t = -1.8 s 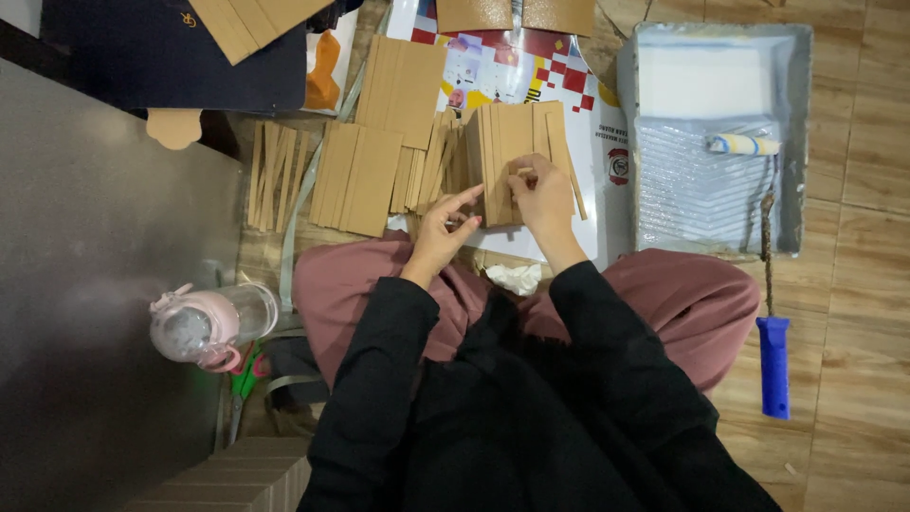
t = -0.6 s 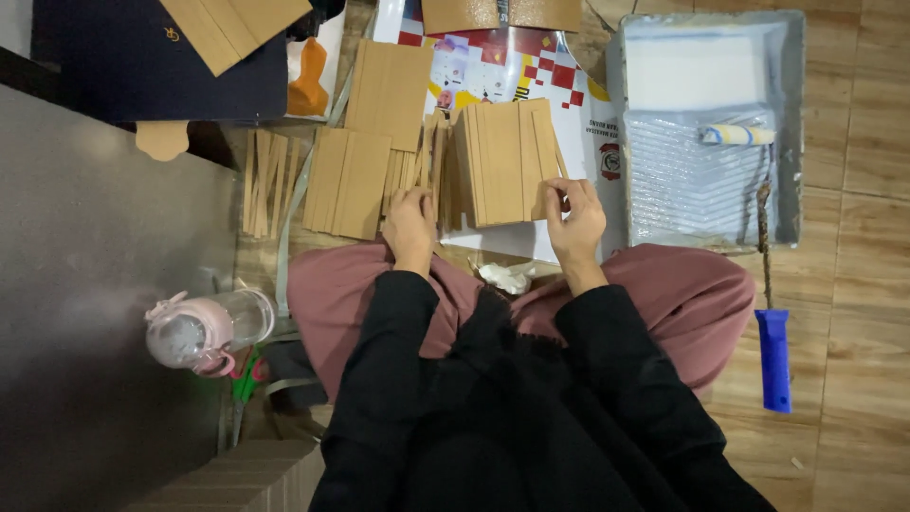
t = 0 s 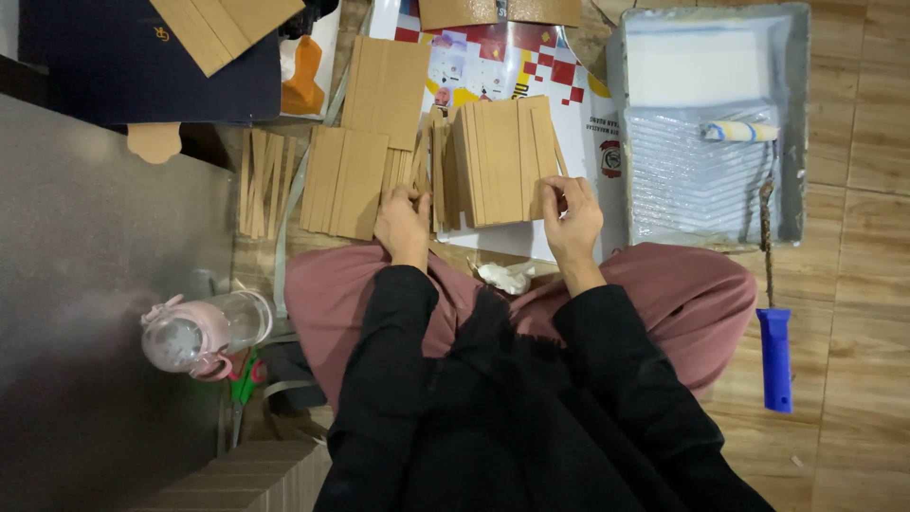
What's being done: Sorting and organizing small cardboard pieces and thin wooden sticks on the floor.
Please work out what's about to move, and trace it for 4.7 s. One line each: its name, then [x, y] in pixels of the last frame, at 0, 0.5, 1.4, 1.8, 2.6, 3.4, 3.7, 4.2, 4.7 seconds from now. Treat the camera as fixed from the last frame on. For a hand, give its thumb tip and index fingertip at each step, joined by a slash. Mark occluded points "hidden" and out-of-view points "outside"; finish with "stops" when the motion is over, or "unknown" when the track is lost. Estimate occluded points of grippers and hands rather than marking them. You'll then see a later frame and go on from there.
thin cardboard strip: [418, 159] [421, 158] [451, 175] [488, 160] [484, 163] [490, 163] [490, 163] [490, 163] hidden
thin cardboard strip: hidden hidden hidden hidden hidden [414, 170] [436, 171] [465, 172] [476, 170]
left hand: [427, 199]/[416, 199] [432, 202]/[427, 194] [468, 232]/[466, 221] [456, 218]/[448, 197] [392, 199]/[391, 194] [415, 215]/[412, 209] [431, 225]/[429, 217] [464, 231]/[462, 222] [473, 235]/[474, 230]
right hand: [548, 188]/[548, 184] [548, 187]/[547, 184] [460, 208]/[466, 199] [510, 177]/[514, 165] [509, 172]/[510, 166] [542, 199]/[540, 194] [543, 199]/[541, 194] [488, 214]/[492, 200] [478, 214]/[483, 206]

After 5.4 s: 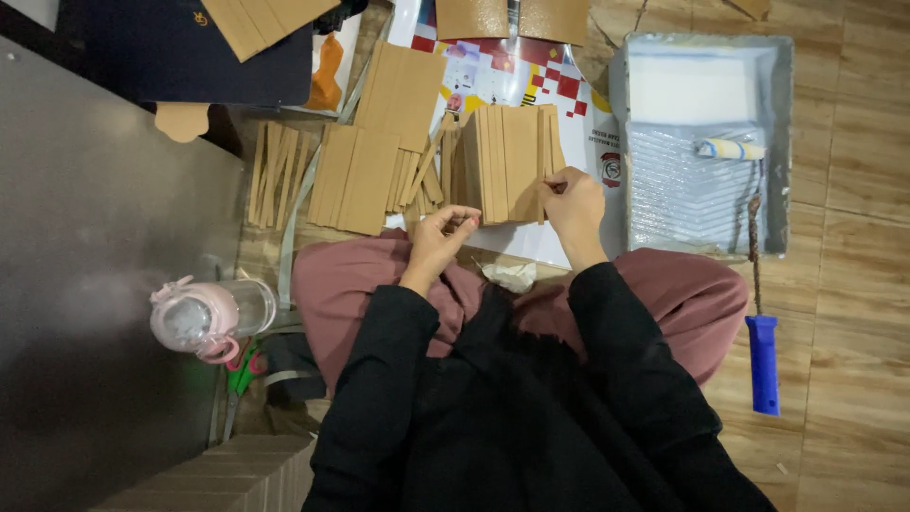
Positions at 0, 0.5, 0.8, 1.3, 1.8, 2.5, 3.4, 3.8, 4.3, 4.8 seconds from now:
brown cardboard sheet: [520, 164] [520, 164] [520, 164] [520, 164] [520, 164] [520, 164] [520, 164] [522, 161] [516, 163] [417, 146]
thin cardboard strip: [543, 162] [515, 162] [514, 162] [507, 160] [507, 159] hidden hidden hidden hidden hidden
thin cardboard strip: [544, 153] [544, 153] [544, 153] [544, 153] [544, 153] [560, 166] [568, 182] [482, 165] [471, 168] [297, 192]
left hand: [477, 220]/[479, 212] [478, 219]/[480, 211] [475, 216]/[473, 198] [478, 217]/[477, 188] [480, 217]/[479, 186] [474, 224]/[469, 188] [452, 208]/[464, 195] [480, 212]/[477, 183] [471, 207]/[466, 183] [317, 216]/[323, 185]
right hand: [547, 187]/[550, 181] [525, 178]/[529, 172] [521, 180]/[528, 173] [521, 181]/[529, 176] [519, 180]/[526, 175] [556, 179]/[571, 174] [561, 203]/[571, 188] [557, 193]/[566, 182] [554, 202]/[563, 184] [449, 183]/[453, 173]

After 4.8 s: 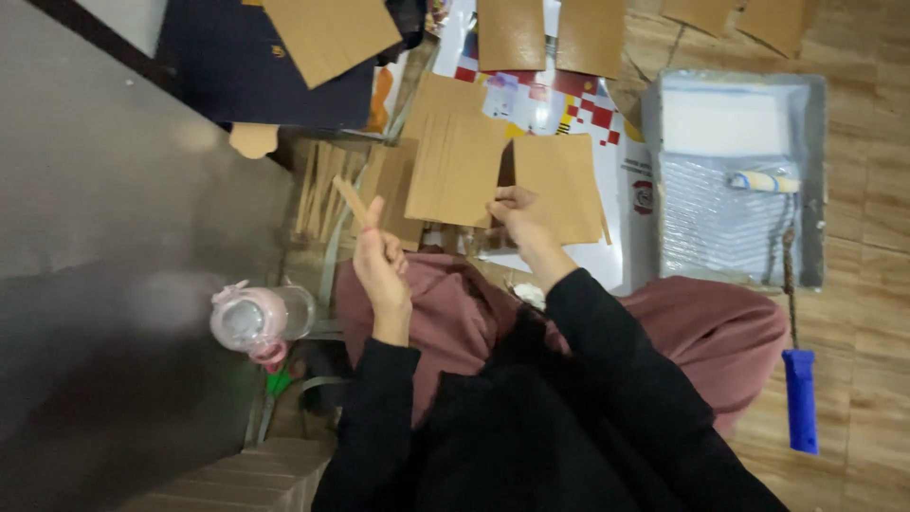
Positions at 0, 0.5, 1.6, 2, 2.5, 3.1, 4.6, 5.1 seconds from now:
brown cardboard sheet: [458, 169] [432, 152] [422, 169] stops
thin cardboard strip: [357, 208] [366, 237] [481, 223] [468, 229] [497, 206] [518, 190] stops
thin cardboard strip: [361, 205] [370, 233] [475, 223] [464, 232] [464, 250] [468, 246] [534, 179] [530, 182]
left hand: [369, 230]/[376, 202] [372, 255]/[392, 237] [479, 237]/[481, 226] [464, 233]/[462, 226] [449, 233]/[447, 230] [459, 236]/[455, 231] [482, 210]/[465, 205] [487, 204]/[475, 200]
right hand: [486, 205]/[490, 196] [451, 207]/[454, 204] [474, 258]/[483, 253] [475, 255]/[480, 250] [497, 228]/[502, 223] [524, 201]/[532, 193] [540, 196]/[543, 191] [541, 195]/[544, 192]

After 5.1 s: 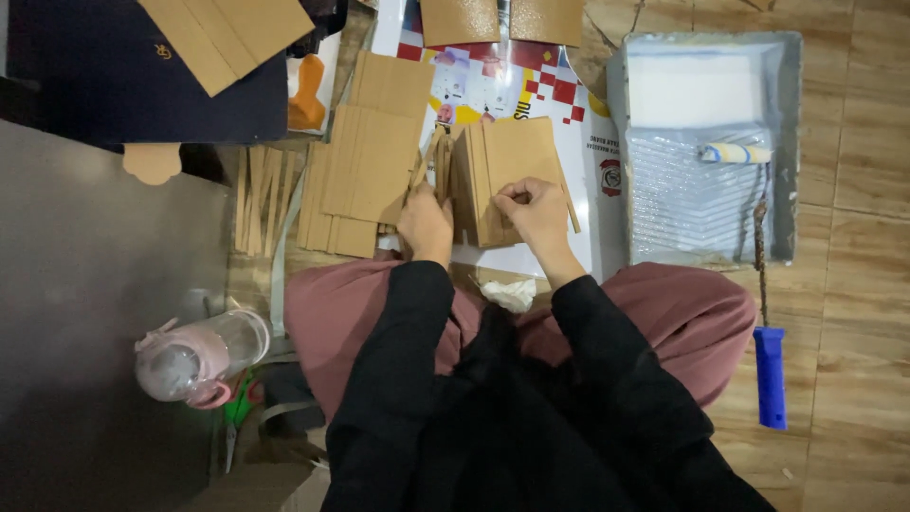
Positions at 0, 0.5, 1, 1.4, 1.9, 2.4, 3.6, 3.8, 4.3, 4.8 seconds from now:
thin cardboard strip: [569, 199] [569, 199] [569, 199] [569, 199] [569, 199] [569, 199] [566, 187] [564, 189] [501, 190] [494, 185]
thin cardboard strip: hidden [433, 175] [437, 224] [437, 236] [506, 188] [489, 188] stops
thin cardboard strip: hidden [430, 178] [426, 220] [427, 227] [433, 240] [434, 242] [426, 233] [431, 238] stops
thin cardboard strip: hidden [430, 178] [426, 220] [427, 227] [433, 240] [434, 242] [426, 233] [431, 238] stops
left hand: [446, 202]/[432, 199] [446, 200]/[435, 206] [440, 220]/[431, 230] [443, 238]/[434, 244] [434, 245]/[432, 237] stops
right hand: [500, 194]/[503, 191] [492, 200]/[498, 196] [488, 215]/[489, 214] [450, 262]/[453, 256] [511, 201]/[519, 192] [496, 203]/[504, 194] [576, 207]/[579, 206] [572, 213]/[576, 210] [508, 219]/[510, 206] [517, 211]/[518, 206]

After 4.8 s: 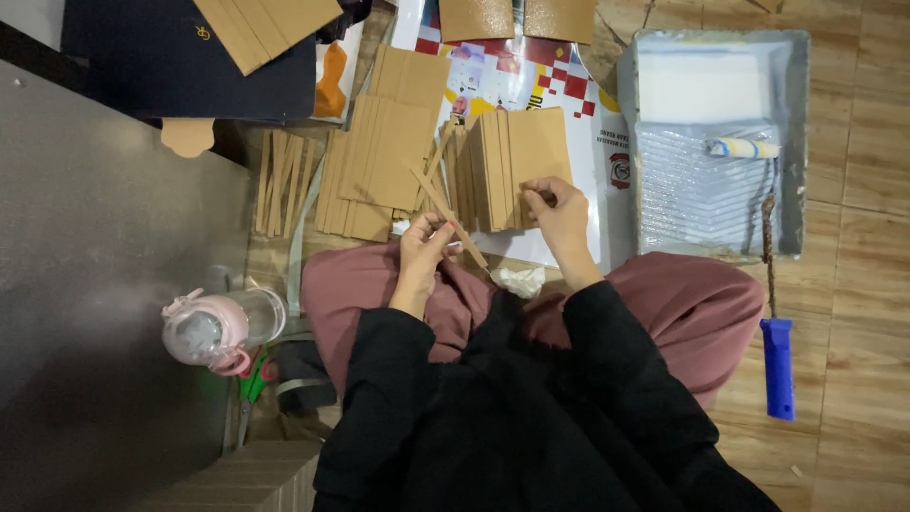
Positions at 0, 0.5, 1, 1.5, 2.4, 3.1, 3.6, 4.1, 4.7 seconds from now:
thin cardboard strip: [506, 168] [506, 168] [571, 156] [591, 183] stops
thin cardboard strip: [449, 218] [448, 217] [449, 217] [451, 212] [462, 202] [468, 202] [491, 203] [520, 207] [515, 168]
left hand: [451, 223]/[449, 221] [452, 225]/[448, 222] [453, 224]/[450, 216] [455, 224]/[450, 214] [468, 232]/[468, 224] [457, 222]/[456, 223] [453, 222]/[451, 218] [455, 230]/[453, 226] [456, 229]/[451, 226]
right hand: [529, 193]/[529, 188] [516, 189]/[523, 175] [574, 182]/[581, 174] [531, 216]/[534, 211] [474, 258]/[482, 244] [488, 242]/[491, 237] [498, 243]/[485, 236] [508, 243]/[511, 241] [523, 190]/[528, 183]

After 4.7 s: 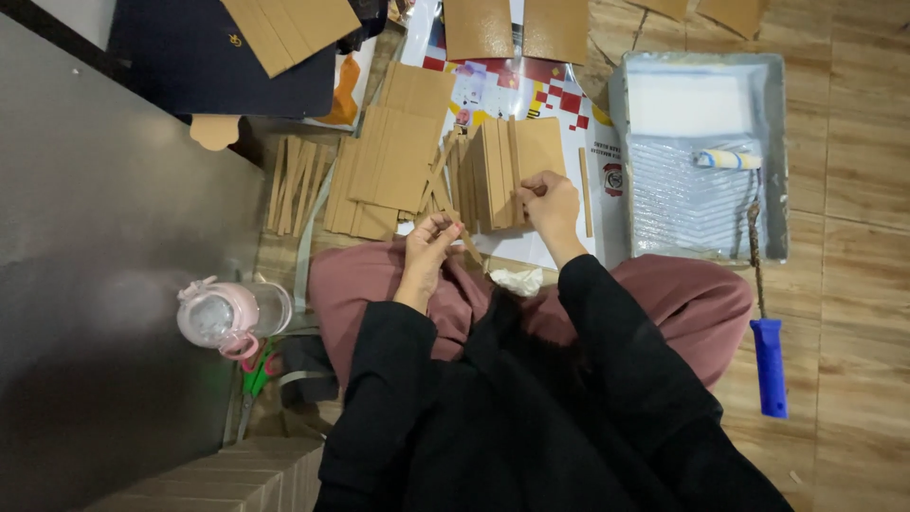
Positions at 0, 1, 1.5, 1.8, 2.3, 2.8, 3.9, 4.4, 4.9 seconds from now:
thin cardboard strip: [456, 223] [459, 209] [467, 203] [476, 205] [534, 171] [521, 170] [515, 163] [514, 160] [509, 167]
left hand: [459, 224]/[454, 221] [463, 217]/[459, 215] [470, 222]/[474, 221] [469, 224]/[474, 221] [454, 213]/[461, 205] [453, 212]/[459, 203] [509, 221]/[490, 175] stops
right hand: [522, 191]/[526, 184] [518, 189]/[521, 186] [468, 205]/[461, 211] [472, 205]/[469, 208] [520, 176]/[524, 174] [522, 173]/[529, 166] [528, 180]/[527, 171] [518, 132]/[523, 118] [500, 117]/[486, 115]

